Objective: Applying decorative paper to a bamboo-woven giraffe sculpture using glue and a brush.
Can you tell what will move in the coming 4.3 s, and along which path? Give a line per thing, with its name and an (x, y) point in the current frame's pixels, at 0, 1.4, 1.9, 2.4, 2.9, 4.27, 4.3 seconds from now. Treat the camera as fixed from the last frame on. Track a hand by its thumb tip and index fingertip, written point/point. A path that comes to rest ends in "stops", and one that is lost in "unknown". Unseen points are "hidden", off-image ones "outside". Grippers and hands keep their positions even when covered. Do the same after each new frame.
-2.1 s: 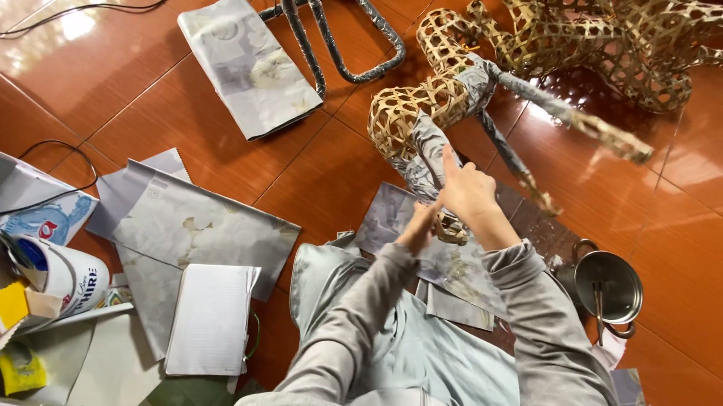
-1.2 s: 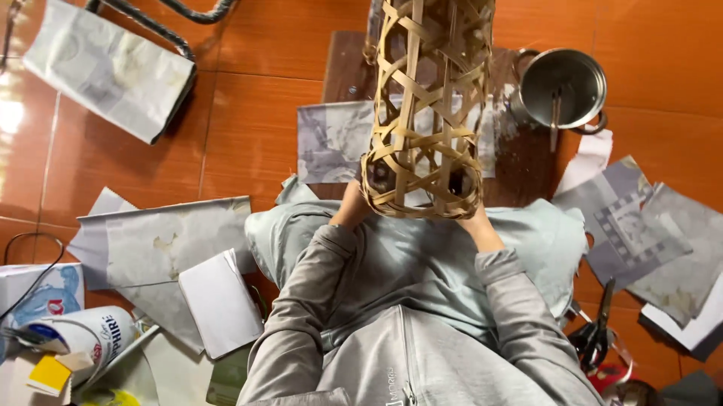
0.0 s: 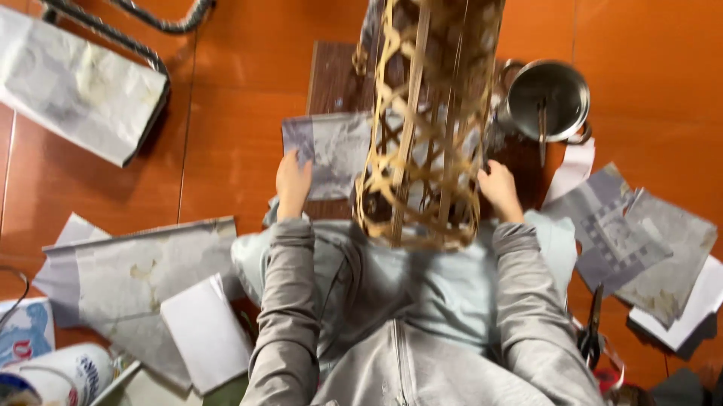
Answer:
bamboo giraffe with paper-wrapped legs: (432, 113) (432, 113) (432, 113) (432, 113) (432, 113) (422, 145) (422, 145)
grey floral paper sheet: (378, 156) (422, 122) (402, 150) (391, 163) (395, 223) (410, 203) (410, 202)
left hand: (312, 164)/(296, 150) (270, 165)/(264, 145) (295, 154)/(294, 127) (308, 158)/(312, 133) (323, 172)/(331, 140) (404, 239)/(428, 195) (403, 240)/(428, 196)
right hand: (474, 172)/(481, 167) (543, 183)/(541, 135) (540, 203)/(536, 154) (519, 194)/(512, 144) (515, 194)/(505, 146) (469, 250)/(445, 179) (467, 251)/(443, 180)

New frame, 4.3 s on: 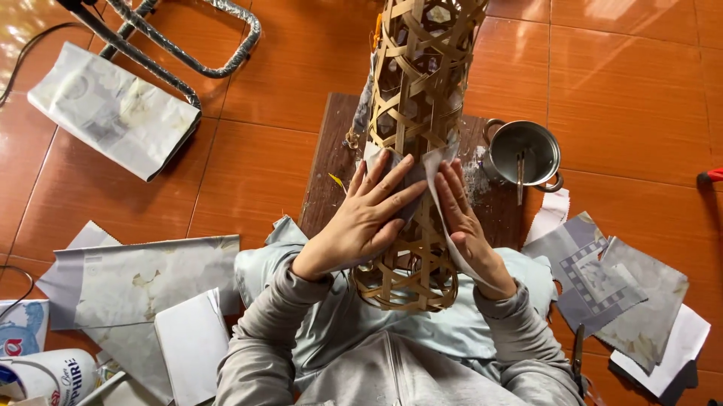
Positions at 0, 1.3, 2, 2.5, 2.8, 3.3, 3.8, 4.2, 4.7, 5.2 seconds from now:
bamboo giraffe with paper-wrapped legs: (418, 124) (419, 129) (428, 147) (425, 146) (424, 146) (426, 150) (420, 150) (419, 153) (417, 151) (411, 135)
grey floral paper sheet: (407, 186) (407, 199) (427, 197) (425, 197) (425, 198) (426, 200) (406, 197) (406, 201) (401, 194) (407, 182)
left hand: (399, 224)/(423, 183) (401, 223)/(418, 173) (406, 221)/(426, 174) (406, 221)/(424, 177) (405, 222)/(424, 177) (407, 225)/(426, 181) (387, 225)/(402, 198) (376, 289)/(378, 241) (363, 281)/(368, 248) (381, 223)/(389, 171)
right hand: (455, 236)/(438, 175) (411, 246)/(407, 186) (464, 290)/(462, 277) (452, 281)/(459, 258) (455, 271)/(451, 269) (454, 229)/(459, 202) (400, 241)/(417, 167) (404, 245)/(418, 170) (366, 245)/(385, 181) (513, 196)/(494, 195)

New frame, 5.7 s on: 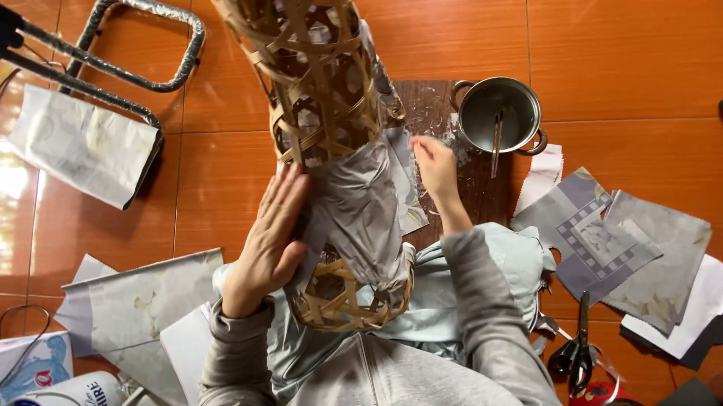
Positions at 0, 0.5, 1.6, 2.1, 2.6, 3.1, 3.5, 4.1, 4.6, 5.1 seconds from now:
bamboo giraffe with paper-wrapped legs: (337, 147) (353, 178) (371, 132) (381, 102) (398, 51) (533, 33) (693, 44) outside stops
grey floral paper sheet: (350, 209) (361, 240) (380, 197) (380, 159) (398, 95) (538, 59) (705, 37) outside hidden hidden
left hand: (304, 239)/(303, 179) (301, 277)/(309, 250) (353, 264)/(352, 239) (360, 249)/(366, 238) (377, 247)/(373, 225) (444, 224)/(438, 178) (476, 262)/(484, 190) (349, 202)/(338, 184) (332, 187)/(317, 168) (345, 197)/(328, 177)
right hand: (417, 145)/(411, 142) (395, 92)/(390, 33) (428, 244)/(421, 225) (420, 254)/(420, 231) (432, 234)/(426, 225) (436, 214)/(449, 196) (493, 181)/(485, 167) (549, 56)/(548, 51) outside outside

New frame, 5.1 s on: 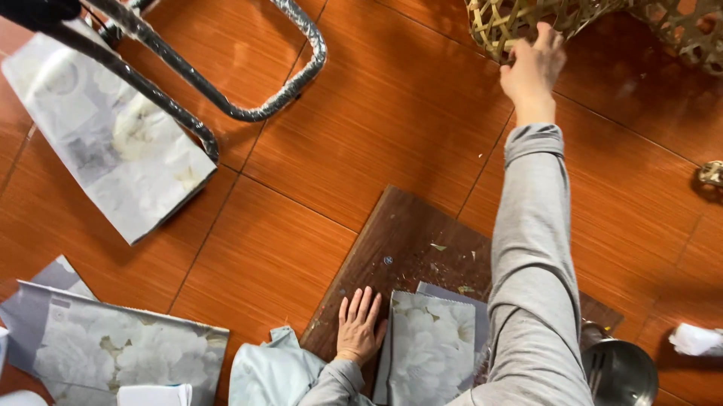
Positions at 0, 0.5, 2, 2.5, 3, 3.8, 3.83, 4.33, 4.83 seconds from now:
bare bamboo giraffe with green ties: hidden (651, 25) (594, 63) (312, 339) (230, 337) (259, 321) stops
bare woven bamboo giraffe frame: (542, 17) (519, 105) (513, 137) stops
left hand: (386, 321)/(379, 293) (383, 312)/(376, 287) (423, 301)/(410, 276) (266, 351)/(292, 314) (245, 368)/(199, 384) outside outside outside outside
right hand: (505, 65)/(518, 51) (454, 166)/(462, 138) (709, 326)/(686, 290) outside outside outside outside outside outside

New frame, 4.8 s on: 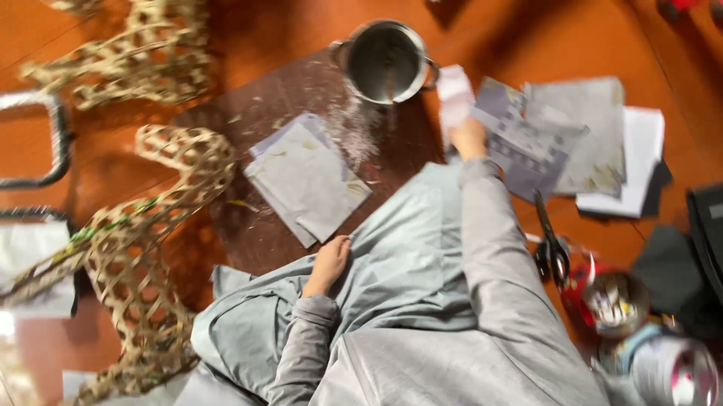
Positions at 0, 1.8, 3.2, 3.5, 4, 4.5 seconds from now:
paper piece with film-strip pattern: (525, 141) hidden (258, 245) (231, 249) (246, 194) (280, 168)
wooden glue brush: (391, 88) (391, 88) (378, 50) (362, 87) (368, 106) (332, 129)
left hand: (349, 241)/(348, 237) (361, 207)/(356, 201) (302, 202)/(291, 192) (275, 209)/(250, 202) (293, 198)/(271, 189) (309, 195)/(300, 185)

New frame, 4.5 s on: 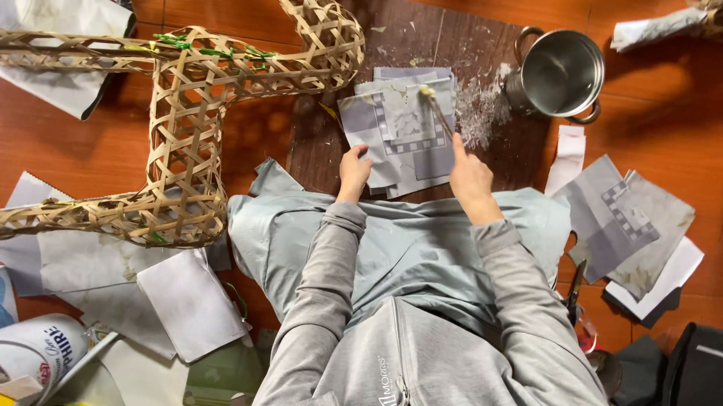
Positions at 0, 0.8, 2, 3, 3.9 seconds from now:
wooden glue brush: (438, 115) hidden (519, 104) (368, 182) (367, 128)
left hand: (371, 159)/(367, 145) (375, 167)/(363, 151) (364, 163)/(346, 135) (350, 159)/(357, 160) (347, 164)/(354, 162)
right hand: (460, 169)/(454, 139) (481, 219)/(481, 203) (519, 137)/(511, 135) (400, 222)/(385, 196) (383, 158)/(377, 154)

